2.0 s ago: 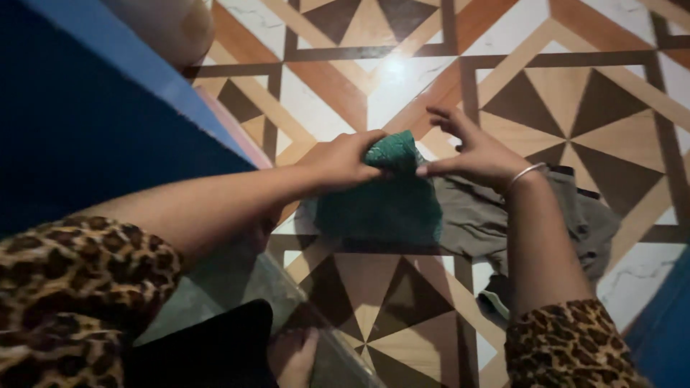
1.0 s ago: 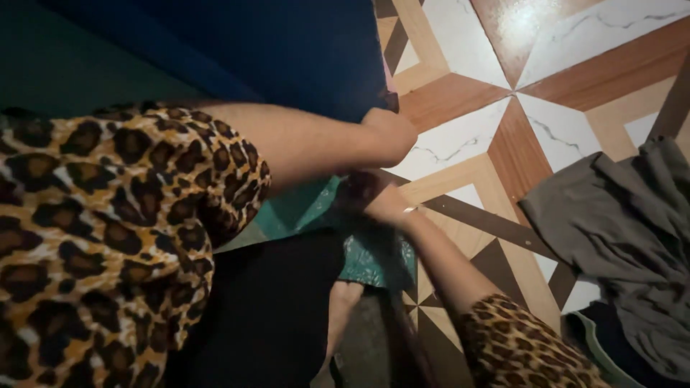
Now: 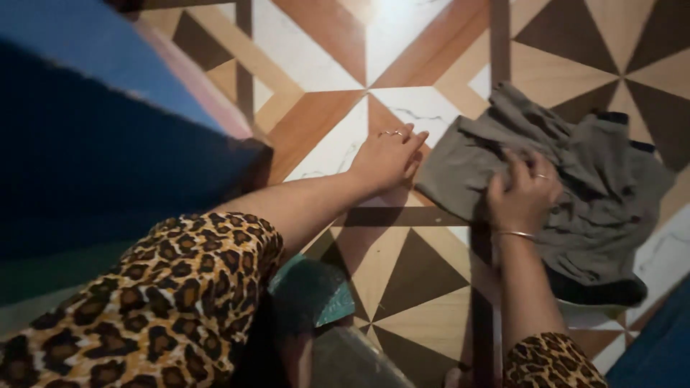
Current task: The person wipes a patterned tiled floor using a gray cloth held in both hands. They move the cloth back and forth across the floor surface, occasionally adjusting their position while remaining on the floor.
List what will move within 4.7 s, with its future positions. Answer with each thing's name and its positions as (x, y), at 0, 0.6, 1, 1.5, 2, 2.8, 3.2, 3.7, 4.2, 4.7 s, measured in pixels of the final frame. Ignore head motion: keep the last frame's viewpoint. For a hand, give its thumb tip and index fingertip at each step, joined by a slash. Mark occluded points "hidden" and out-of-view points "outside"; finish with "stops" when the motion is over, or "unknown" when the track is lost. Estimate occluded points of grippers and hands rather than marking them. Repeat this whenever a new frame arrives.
gray cloth with dark trim: (544, 189) (544, 194) (536, 190) (536, 197) (546, 98) (322, 81) (326, 98) (331, 99) (343, 94) (492, 189)
left hand: (417, 159)/(422, 134) (459, 209)/(481, 176) (458, 195)/(476, 181) (519, 187)/(535, 151) (524, 82)/(534, 41) (305, 109)/(284, 81) (318, 135)/(295, 107) (324, 134)/(300, 106) (327, 123)/(307, 91) (469, 195)/(478, 154)
right hand: (496, 174)/(509, 155) (490, 221)/(541, 190) (500, 226)/(524, 208) (526, 207)/(568, 191) (532, 104)/(576, 77) (325, 111)/(315, 76) (332, 134)/(319, 96) (332, 122)/(319, 83) (351, 125)/(352, 84) (487, 213)/(523, 190)

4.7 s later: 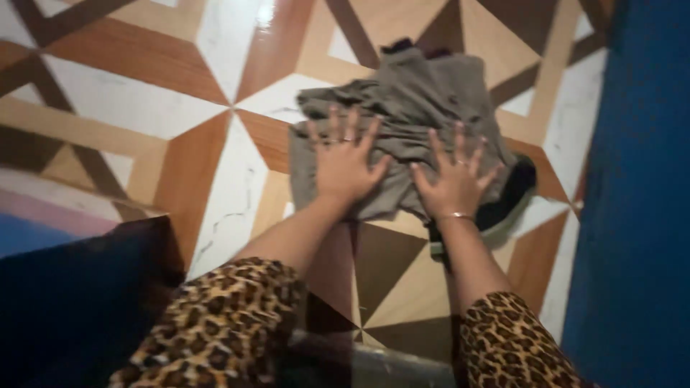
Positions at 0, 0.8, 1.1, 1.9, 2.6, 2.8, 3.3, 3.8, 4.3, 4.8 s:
gray cloth with dark trim: (410, 140) (492, 210) (480, 220) (336, 183) (456, 252) (475, 239) (466, 126) (301, 102) (258, 209) (357, 265)
left hand: (388, 161)/(376, 118) (468, 213)/(484, 169) (459, 214)/(475, 170) (311, 206)/(287, 168) (431, 284)/(431, 235) (458, 266)/(464, 216) (436, 142)/(438, 94) (280, 127)/(256, 85) (237, 245)/(221, 202) (329, 321)/(337, 265)
right hand: (413, 168)/(433, 130) (481, 234)/(521, 213) (463, 249)/(499, 221) (343, 217)/(346, 182) (459, 269)/(477, 239) (480, 248)/(504, 227) (464, 133)/(492, 107) (304, 136)/(319, 89) (262, 269)/(252, 232) (373, 332)/(360, 303)

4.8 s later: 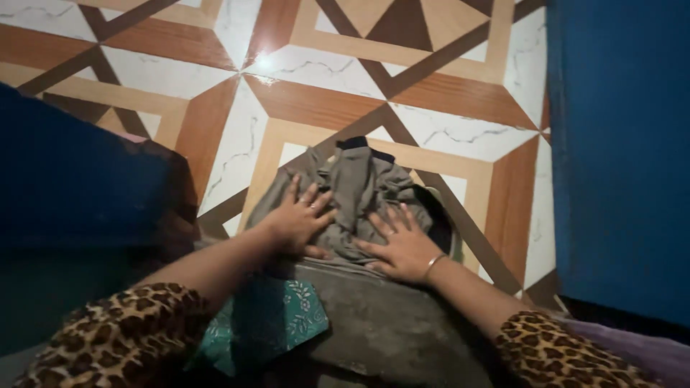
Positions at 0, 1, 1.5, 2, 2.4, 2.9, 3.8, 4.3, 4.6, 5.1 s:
gray cloth with dark trim: (350, 205) (381, 205) (267, 176) (254, 114) (389, 70) (459, 159) (323, 187) (280, 101) (345, 52) (465, 102)
left hand: (327, 258)/(333, 210) (346, 264)/(365, 212) (250, 230)/(244, 184) (248, 153)/(228, 125) (378, 112)/(358, 73) (437, 201)/(440, 157) (305, 215)/(297, 163) (267, 116)/(245, 87) (335, 74)/(319, 50) (451, 124)/(448, 95)
right hand: (370, 267)/(356, 243) (380, 274)/(392, 219) (264, 243)/(268, 185) (269, 159)/(256, 112) (406, 111)/(410, 59) (459, 208)/(484, 156) (323, 254)/(336, 186) (288, 140)/(286, 104) (362, 83)/(360, 53) (475, 137)/(484, 104)

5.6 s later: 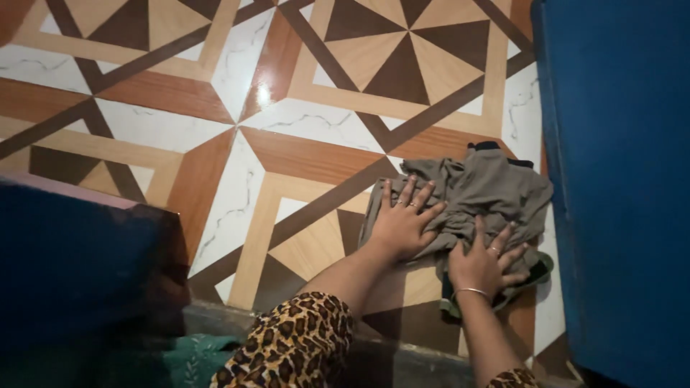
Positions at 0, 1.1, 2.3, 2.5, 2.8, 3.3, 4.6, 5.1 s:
gray cloth with dark trim: (466, 216) (266, 200) (464, 278) (448, 269) (363, 232) (393, 183) (329, 221) (357, 148)
left hand: (434, 233)/(441, 203) (260, 226)/(239, 198) (427, 326)/(452, 267) (395, 312)/(420, 253) (337, 274)/(335, 209) (386, 217)/(366, 175) (305, 210)/(278, 192) (346, 161)/(322, 138)
right hand: (457, 243)/(479, 218) (305, 237)/(279, 210) (447, 327)/(508, 280) (408, 300)/(480, 275) (342, 272)/(380, 230) (401, 215)/(408, 181) (331, 273)/(335, 229) (369, 183)/(376, 149)

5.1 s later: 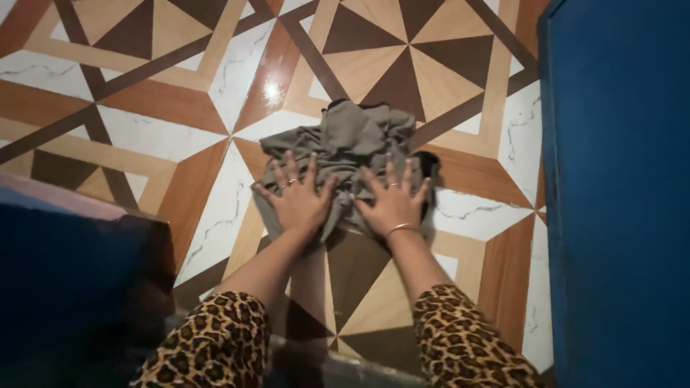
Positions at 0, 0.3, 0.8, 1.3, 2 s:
gray cloth with dark trim: (345, 167) (385, 174) (412, 238) (272, 240) (289, 155)
left hand: (333, 180)/(311, 155) (369, 195)/(353, 167) (389, 262)/(389, 228) (255, 246)/(243, 211) (269, 170)/(250, 143)
right hand: (355, 203)/(364, 169) (388, 206)/(413, 170) (403, 271)/(442, 233) (280, 303)/(274, 255) (305, 182)/(303, 147)

